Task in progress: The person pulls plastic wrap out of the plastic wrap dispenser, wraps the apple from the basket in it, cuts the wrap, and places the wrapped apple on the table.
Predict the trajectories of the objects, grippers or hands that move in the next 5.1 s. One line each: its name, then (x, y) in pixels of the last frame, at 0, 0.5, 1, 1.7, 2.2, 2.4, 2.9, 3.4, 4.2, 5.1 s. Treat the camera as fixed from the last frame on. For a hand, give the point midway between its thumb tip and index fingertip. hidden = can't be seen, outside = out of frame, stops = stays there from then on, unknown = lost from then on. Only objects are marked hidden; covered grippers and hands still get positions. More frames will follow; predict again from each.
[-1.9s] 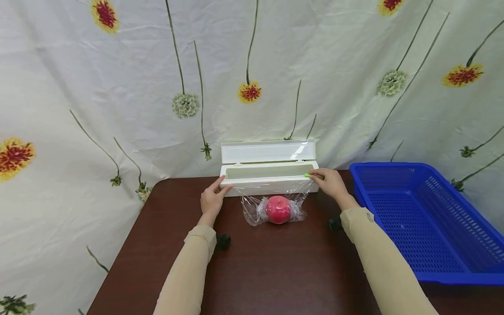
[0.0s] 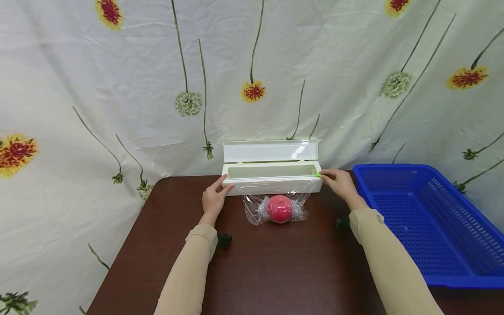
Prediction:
left hand: (220, 179) (220, 179) (221, 179) (220, 178) (217, 179) (216, 180) (217, 183) (236, 192) (262, 206) (264, 214)
right hand: (310, 174) (312, 174) (311, 174) (311, 174) (311, 176) (311, 177) (308, 183) (295, 191) (279, 203) (276, 213)

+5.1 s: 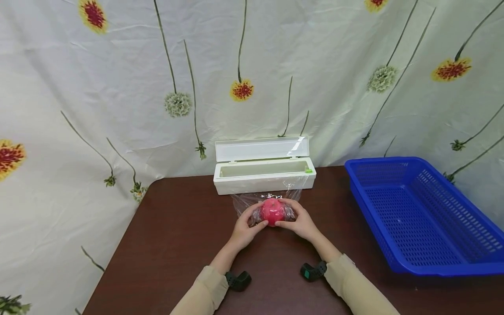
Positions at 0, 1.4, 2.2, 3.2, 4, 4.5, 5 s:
red apple: (272, 212) (273, 220) (273, 221) stops
clear plastic wrap sheet: (270, 205) (269, 210) (270, 212) (270, 215) (272, 216) (272, 217) (273, 220)
left hand: (256, 212) (255, 218) (256, 219) stops
right hand: (268, 210) (268, 217) (269, 216) (270, 215) (269, 221) stops

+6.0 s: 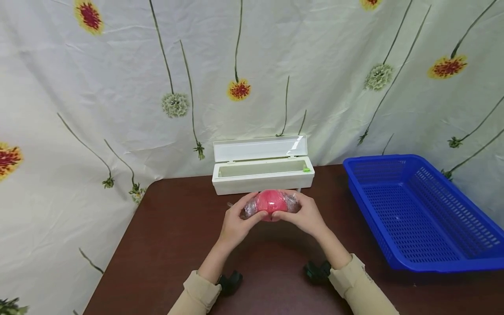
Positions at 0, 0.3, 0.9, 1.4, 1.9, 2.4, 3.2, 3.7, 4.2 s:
red apple: (272, 205) (272, 197) (271, 187) (271, 185) (272, 186) (271, 188) (271, 189) stops
clear plastic wrap sheet: (271, 204) (271, 197) (271, 188) (271, 187) (272, 190) (270, 191) (270, 193) stops
left hand: (253, 203) (253, 196) (249, 184) (249, 182) (248, 183) (239, 185) (236, 191) (232, 193) (222, 187)
right hand: (265, 202) (267, 196) (267, 185) (267, 182) (268, 181) (267, 184) (268, 185) stops

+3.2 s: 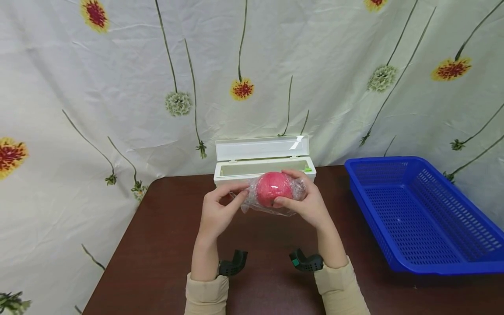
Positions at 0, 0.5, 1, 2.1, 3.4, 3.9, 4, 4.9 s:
red apple: (273, 189) (274, 190) (275, 192) (290, 186) (274, 192) (276, 192) (275, 192) (271, 193)
left hand: (238, 190) (234, 192) (224, 186) (192, 177) (262, 186) (273, 188) (272, 188) (262, 183)
right hand: (270, 185) (271, 185) (271, 187) (286, 181) (270, 188) (269, 190) stops

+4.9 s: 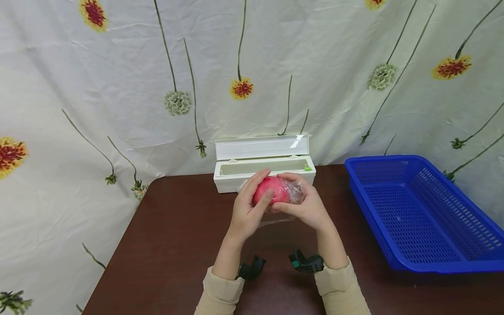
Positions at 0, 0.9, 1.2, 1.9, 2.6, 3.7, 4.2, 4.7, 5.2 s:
red apple: (271, 192) (270, 192) (267, 193) (259, 191) (261, 192) (262, 193) (264, 194) (263, 194) (268, 195)
left hand: (262, 183) (263, 184) (262, 186) (251, 183) (255, 183) (255, 187) (257, 187) (255, 187) (262, 188)
right hand: (266, 189) (266, 189) (265, 190) (280, 181) (278, 182) (296, 175) (298, 174) (303, 171) (289, 173)

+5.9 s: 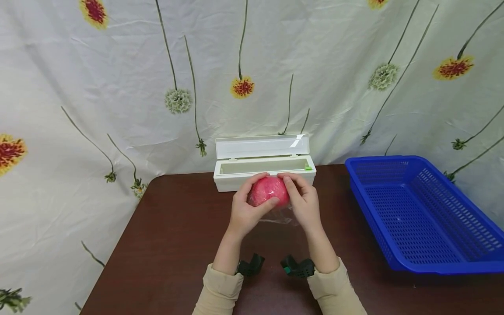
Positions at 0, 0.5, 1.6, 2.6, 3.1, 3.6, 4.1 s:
clear plastic wrap sheet: (272, 198) (273, 197) (279, 197) (280, 205) (283, 208) stops
left hand: (263, 186) (264, 184) (268, 181) (270, 194) (261, 186) (256, 180) (257, 181)
right hand: (272, 176) (273, 174) (276, 173) (274, 175) (281, 173) (276, 181) (276, 182)

